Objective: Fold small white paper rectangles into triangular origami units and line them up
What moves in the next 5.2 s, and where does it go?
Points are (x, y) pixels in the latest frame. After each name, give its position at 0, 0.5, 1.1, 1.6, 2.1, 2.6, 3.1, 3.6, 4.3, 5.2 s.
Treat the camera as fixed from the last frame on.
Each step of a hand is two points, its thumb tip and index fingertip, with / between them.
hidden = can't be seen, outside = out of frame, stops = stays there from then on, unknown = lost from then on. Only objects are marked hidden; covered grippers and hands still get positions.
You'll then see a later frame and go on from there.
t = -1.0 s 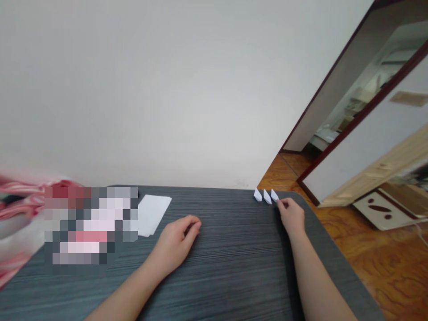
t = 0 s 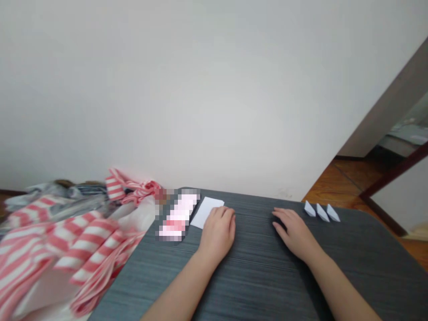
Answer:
small white paper sheet: (207, 212) (207, 212) (213, 203) (253, 222) (256, 229) (257, 236) (257, 235) (259, 237) (262, 233) (261, 233)
left hand: (233, 217)/(235, 215) (220, 215)/(217, 218) (214, 209)/(214, 214) (245, 217)/(246, 223) (249, 223)/(247, 227) (248, 221)/(250, 224) (251, 225)/(250, 224) (252, 226)/(252, 223) (254, 229)/(252, 238) (255, 230)/(255, 241)
right hand: (275, 223)/(271, 215) (275, 225)/(271, 218) (275, 226)/(271, 219) (274, 220)/(267, 217) (265, 230)/(263, 228) (270, 231)/(260, 230) (271, 228)/(261, 227) (266, 234)/(260, 231) (268, 231)/(263, 226) (268, 231)/(263, 225)

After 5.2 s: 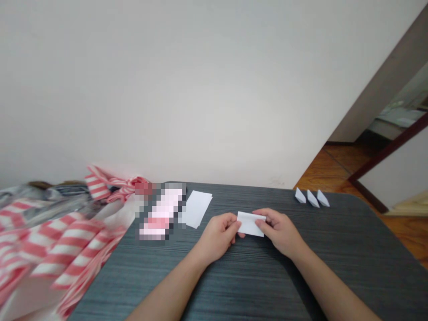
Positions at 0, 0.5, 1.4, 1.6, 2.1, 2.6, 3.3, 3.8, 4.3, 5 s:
small white paper sheet: (251, 224) (254, 234) (255, 235) (254, 234) (253, 229) (252, 227) (250, 225) (249, 224) (251, 240) (247, 226)
left hand: (243, 223)/(242, 234) (246, 231)/(246, 244) (247, 233)/(247, 244) (246, 231)/(246, 242) (243, 228)/(244, 238) (243, 225)/(243, 234) (242, 224)/(240, 231) (241, 219)/(240, 226) (245, 225)/(245, 231) (241, 221)/(244, 226)
right hand: (257, 222)/(252, 217) (251, 225)/(247, 227) (251, 223)/(250, 231) (252, 222)/(252, 232) (255, 220)/(255, 231) (258, 219)/(259, 230) (260, 218)/(264, 233) (259, 218)/(262, 233) (254, 229)/(252, 233) (253, 225)/(258, 228)

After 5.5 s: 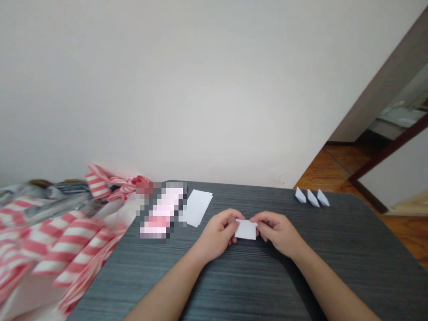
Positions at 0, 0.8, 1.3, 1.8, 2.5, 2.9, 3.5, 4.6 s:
left hand: (241, 221)/(243, 221) (243, 224)/(244, 220) (243, 223)/(244, 219) (242, 224)/(244, 221) (244, 225)/(246, 222) (246, 226)/(246, 236) stops
right hand: (255, 224)/(250, 225) (253, 225)/(249, 224) (252, 225)/(249, 221) (252, 225)/(248, 222) (252, 228)/(254, 235) (249, 233)/(250, 240) (249, 234)/(250, 240) (252, 229)/(254, 238)

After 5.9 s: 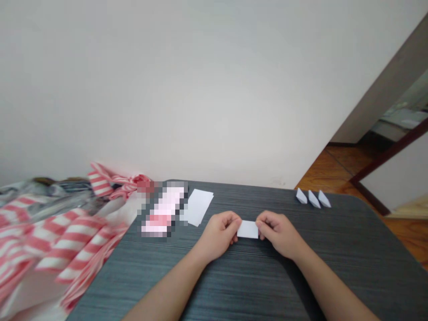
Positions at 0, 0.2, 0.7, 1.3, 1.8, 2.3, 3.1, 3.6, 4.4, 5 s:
left hand: (242, 220)/(240, 231) (243, 224)/(241, 235) (245, 223)/(245, 236) (245, 220)/(245, 228) (243, 218)/(244, 228) (244, 222)/(244, 230) (246, 228)/(246, 230) (246, 227)/(245, 231) (246, 226)/(245, 230) (249, 232)/(247, 232)
right hand: (258, 224)/(259, 232) (256, 227)/(258, 235) (256, 221)/(256, 232) (255, 221)/(258, 237) (252, 235)/(250, 228) (255, 226)/(255, 233) (253, 227)/(251, 226) (254, 225)/(253, 234) (254, 225)/(254, 235) (253, 227)/(255, 238)

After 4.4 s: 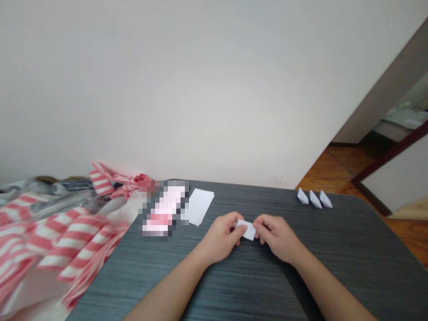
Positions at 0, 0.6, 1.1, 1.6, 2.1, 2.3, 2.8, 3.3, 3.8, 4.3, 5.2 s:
left hand: (247, 226)/(246, 231) (249, 232)/(248, 232) (248, 233)/(247, 242) (248, 232)/(247, 242) (249, 230)/(249, 239) (249, 229)/(249, 239) (248, 231)/(248, 244) (247, 229)/(248, 240) (246, 226)/(246, 241) (247, 223)/(245, 238) (248, 225)/(245, 230)
right hand: (255, 225)/(255, 235) (254, 227)/(255, 238) (253, 230)/(255, 242) (254, 228)/(255, 239) (256, 226)/(258, 236) (256, 225)/(259, 237) (252, 229)/(256, 239) (255, 226)/(258, 237) (256, 225)/(259, 235) (258, 223)/(257, 230) (254, 226)/(249, 218)

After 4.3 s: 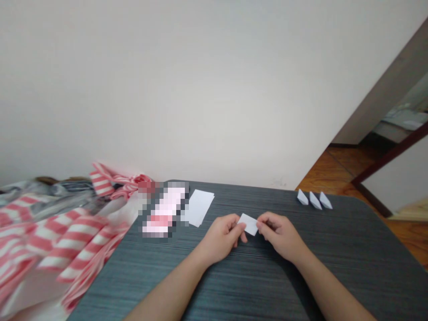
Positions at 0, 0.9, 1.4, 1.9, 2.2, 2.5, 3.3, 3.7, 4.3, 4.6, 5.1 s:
small white paper sheet: (248, 224) (248, 227) (247, 230) (246, 231) (247, 232) (248, 230) (247, 231) stops
left hand: (247, 224)/(245, 239) (248, 226)/(245, 231) (246, 226)/(244, 231) (246, 226)/(246, 229) (248, 227)/(245, 230) (247, 226)/(245, 230) (248, 227)/(246, 231) (248, 228)/(246, 232) (250, 231)/(250, 242) (249, 232)/(249, 243) (245, 221)/(249, 236)
right hand: (258, 224)/(258, 231) (254, 227)/(249, 219) (255, 227)/(247, 227) (253, 231)/(248, 234) (253, 232)/(247, 230) (259, 222)/(256, 234) (257, 226)/(258, 239) (257, 226)/(258, 239) (254, 229)/(255, 242) (253, 230)/(254, 243) (256, 227)/(257, 240)

